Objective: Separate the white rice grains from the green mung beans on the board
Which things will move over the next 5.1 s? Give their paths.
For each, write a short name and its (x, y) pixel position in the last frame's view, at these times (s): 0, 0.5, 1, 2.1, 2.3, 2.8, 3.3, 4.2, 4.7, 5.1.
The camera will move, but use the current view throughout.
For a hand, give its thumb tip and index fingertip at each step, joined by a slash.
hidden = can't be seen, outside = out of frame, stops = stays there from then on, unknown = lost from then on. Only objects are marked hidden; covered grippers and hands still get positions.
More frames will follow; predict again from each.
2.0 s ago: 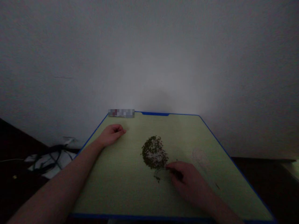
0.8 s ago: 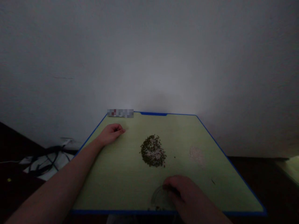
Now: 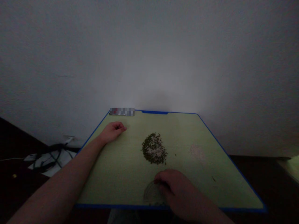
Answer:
clear plastic protractor: (155, 193) (160, 196) (163, 197) (179, 164) (177, 164) (172, 163) (171, 172) (163, 194) (163, 197) (163, 178)
right hand: (163, 186)/(155, 184) (171, 191)/(162, 188) (174, 192)/(166, 188) (187, 163)/(181, 160) (185, 164)/(179, 161) (179, 162)/(173, 160) (180, 170)/(174, 167) (174, 190)/(166, 185) (175, 195)/(167, 188) (170, 183)/(163, 175)

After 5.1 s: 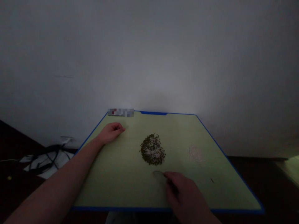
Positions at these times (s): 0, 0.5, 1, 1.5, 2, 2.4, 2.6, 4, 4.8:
clear plastic protractor: (161, 180) (170, 173) (178, 167) (180, 164) (183, 161) (173, 165) (173, 164) (183, 155) (173, 158)
right hand: (168, 184)/(161, 176) (178, 178)/(173, 170) (184, 170)/(180, 164) (186, 167)/(183, 161) (189, 164)/(186, 159) (181, 167)/(176, 161) (180, 166)/(174, 160) (189, 158)/(183, 151) (180, 160)/(173, 153)

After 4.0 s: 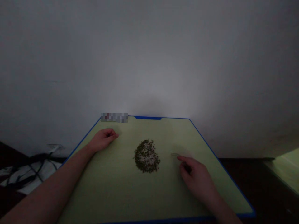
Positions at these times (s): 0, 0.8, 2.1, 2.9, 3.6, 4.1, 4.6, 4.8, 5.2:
clear plastic protractor: (177, 162) (167, 165) (177, 152) (165, 162) (165, 164) (168, 163) (166, 166) stops
right hand: (182, 164)/(177, 157) (174, 168)/(167, 160) (182, 153)/(178, 144) (169, 164)/(164, 159) (168, 166)/(163, 160) (173, 165)/(168, 159) (171, 166)/(165, 160) stops

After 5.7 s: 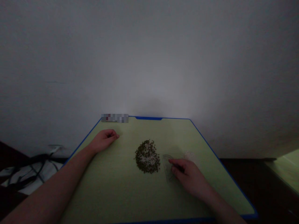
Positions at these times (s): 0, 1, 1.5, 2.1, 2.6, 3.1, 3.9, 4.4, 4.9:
clear plastic protractor: (169, 167) (180, 163) (169, 174) (170, 170) (169, 172) stops
right hand: (173, 167)/(168, 161) (186, 162)/(180, 151) (179, 178)/(168, 166) (180, 172)/(169, 162) (178, 174)/(166, 164) (179, 171)/(166, 162) (178, 173)/(167, 164) (178, 175)/(166, 165) (178, 175)/(166, 164)

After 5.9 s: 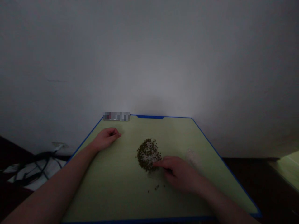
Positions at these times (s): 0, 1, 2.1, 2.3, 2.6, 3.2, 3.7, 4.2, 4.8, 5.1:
clear plastic protractor: (158, 172) (161, 197) (154, 204) (158, 206) (157, 207) (165, 194) (170, 175) (175, 179) (175, 175) (169, 175)
right hand: (168, 172)/(152, 166) (174, 197)/(158, 187) (164, 197)/(147, 193) (169, 199)/(152, 195) (168, 200)/(152, 195) (175, 190)/(163, 183) (177, 178)/(170, 173) (179, 178)/(174, 173) (180, 178)/(173, 171) (174, 177)/(166, 172)

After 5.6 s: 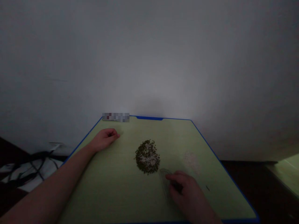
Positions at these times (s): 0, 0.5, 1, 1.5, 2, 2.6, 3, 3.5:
clear plastic protractor: (166, 181) (167, 175) (167, 169) (179, 167) (165, 171) (181, 171) (179, 169) (169, 169)
right hand: (172, 185)/(164, 179) (172, 179)/(164, 173) (173, 173)/(165, 167) (183, 170)/(177, 163) (171, 176)/(163, 169) (186, 174)/(179, 167) (184, 170)/(177, 164) (176, 172)/(168, 166)

